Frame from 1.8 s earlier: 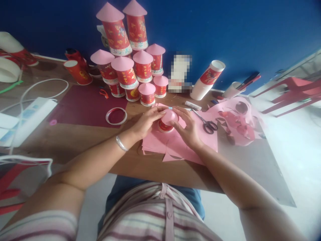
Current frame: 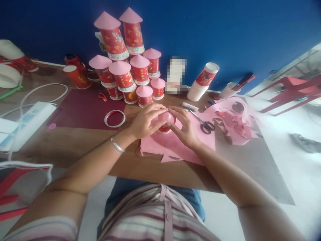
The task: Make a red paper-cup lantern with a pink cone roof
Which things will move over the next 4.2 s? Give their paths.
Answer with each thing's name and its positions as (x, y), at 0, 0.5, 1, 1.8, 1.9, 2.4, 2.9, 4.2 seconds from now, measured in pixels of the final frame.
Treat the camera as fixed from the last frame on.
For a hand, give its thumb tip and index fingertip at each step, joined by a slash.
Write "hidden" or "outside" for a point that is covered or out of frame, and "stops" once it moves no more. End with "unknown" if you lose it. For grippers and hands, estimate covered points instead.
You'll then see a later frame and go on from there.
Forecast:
left hand: (166, 123)/(170, 111) (166, 124)/(168, 111) (166, 126)/(167, 105) (173, 131)/(171, 121) (172, 131)/(170, 117) (170, 132)/(167, 119) unknown
right hand: (166, 123)/(165, 109) (167, 123)/(166, 109) (168, 122)/(169, 105) (161, 127)/(169, 97) (160, 125)/(168, 97) (161, 124)/(170, 97) (160, 123)/(169, 98) (172, 124)/(176, 105)

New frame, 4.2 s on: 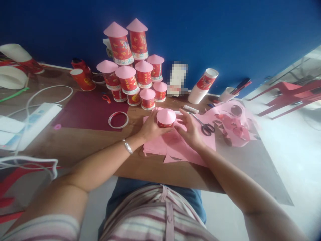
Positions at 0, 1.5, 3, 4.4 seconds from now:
left hand: (173, 129)/(165, 113) (176, 128)/(170, 121) (172, 121)/(172, 110) (171, 125)/(173, 112)
right hand: (173, 125)/(178, 107) (167, 121)/(172, 103) (172, 123)/(179, 101) (170, 125)/(177, 105)

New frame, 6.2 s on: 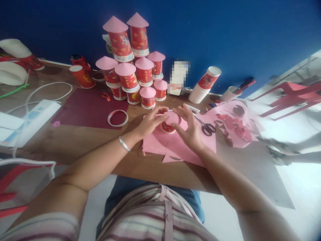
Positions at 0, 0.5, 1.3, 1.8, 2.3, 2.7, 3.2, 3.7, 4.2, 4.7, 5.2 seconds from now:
small red paper-cup lantern with pink cone roof: (170, 122) (170, 122) (171, 121) (171, 122) (167, 113) (171, 118) (170, 116) (168, 84) (149, 80) stops
left hand: (169, 115)/(168, 111) (171, 116)/(160, 124) (166, 116)/(161, 118) (177, 132)/(175, 120) (173, 123)/(165, 111) (174, 127)/(167, 115) (172, 125)/(166, 115) (164, 124)/(160, 124) (164, 126)/(159, 130) stops
right hand: (172, 124)/(182, 103) (171, 123)/(180, 101) (171, 125)/(183, 101) (171, 124)/(181, 102) (177, 120)/(180, 105) (166, 125)/(170, 112) (165, 123)/(168, 110) (157, 93)/(167, 84) (141, 88)/(151, 80) stops

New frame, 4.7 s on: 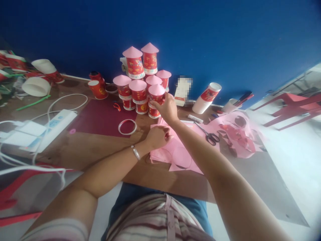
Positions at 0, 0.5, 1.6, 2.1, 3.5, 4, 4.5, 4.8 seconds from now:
left hand: (169, 135)/(165, 139) (169, 136)/(165, 139) (168, 135)/(165, 138) (168, 136)/(165, 139) (166, 130)/(163, 133) (157, 115)/(148, 110) stops

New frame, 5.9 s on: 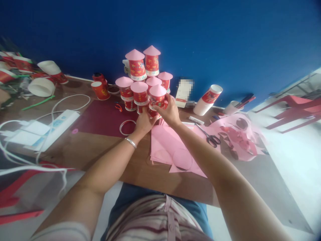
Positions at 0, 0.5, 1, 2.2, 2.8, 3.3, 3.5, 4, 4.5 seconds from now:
small red paper-cup lantern with pink cone roof: (157, 95) (175, 128) (174, 133) (172, 132) (171, 133) (170, 133) (171, 133) (172, 132) (164, 127)
left hand: (157, 116)/(150, 110) (159, 118)/(155, 117) (181, 134)/(181, 121) (178, 139)/(174, 120) (166, 119)/(162, 124) (166, 123)/(160, 130) (165, 124)/(159, 131) (162, 136)/(160, 125) (170, 132)/(164, 124)
right hand: (154, 106)/(161, 93) (170, 137)/(176, 122) (169, 141)/(172, 129) (172, 133)/(172, 119) (165, 131)/(169, 114) (163, 129)/(165, 112) (164, 129)/(167, 110) (174, 127)/(181, 109) (184, 131)/(188, 118)

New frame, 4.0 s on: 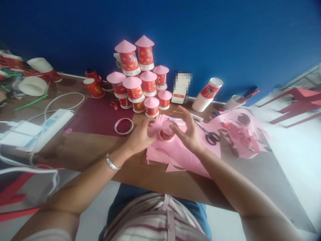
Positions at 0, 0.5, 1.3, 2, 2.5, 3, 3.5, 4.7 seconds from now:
small red paper-cup lantern with pink cone roof: (167, 131) (160, 125) (121, 106) (123, 114) (134, 112) stops
thin white tape roll: (124, 126) (124, 126) (124, 126) (128, 133) stops
left hand: (158, 134)/(156, 123) (166, 130)/(161, 121) (129, 113)/(121, 109) (131, 122)/(124, 115) (140, 120)/(133, 113) (142, 121)/(135, 113) (141, 123)/(133, 118) (173, 143)/(170, 145)
right hand: (170, 125)/(177, 106) (181, 129)/(185, 115) (173, 136)/(171, 129) (173, 139)/(169, 133) (172, 139)/(168, 135) (172, 139)/(168, 135) (172, 139)/(168, 135) (191, 130)/(187, 129)

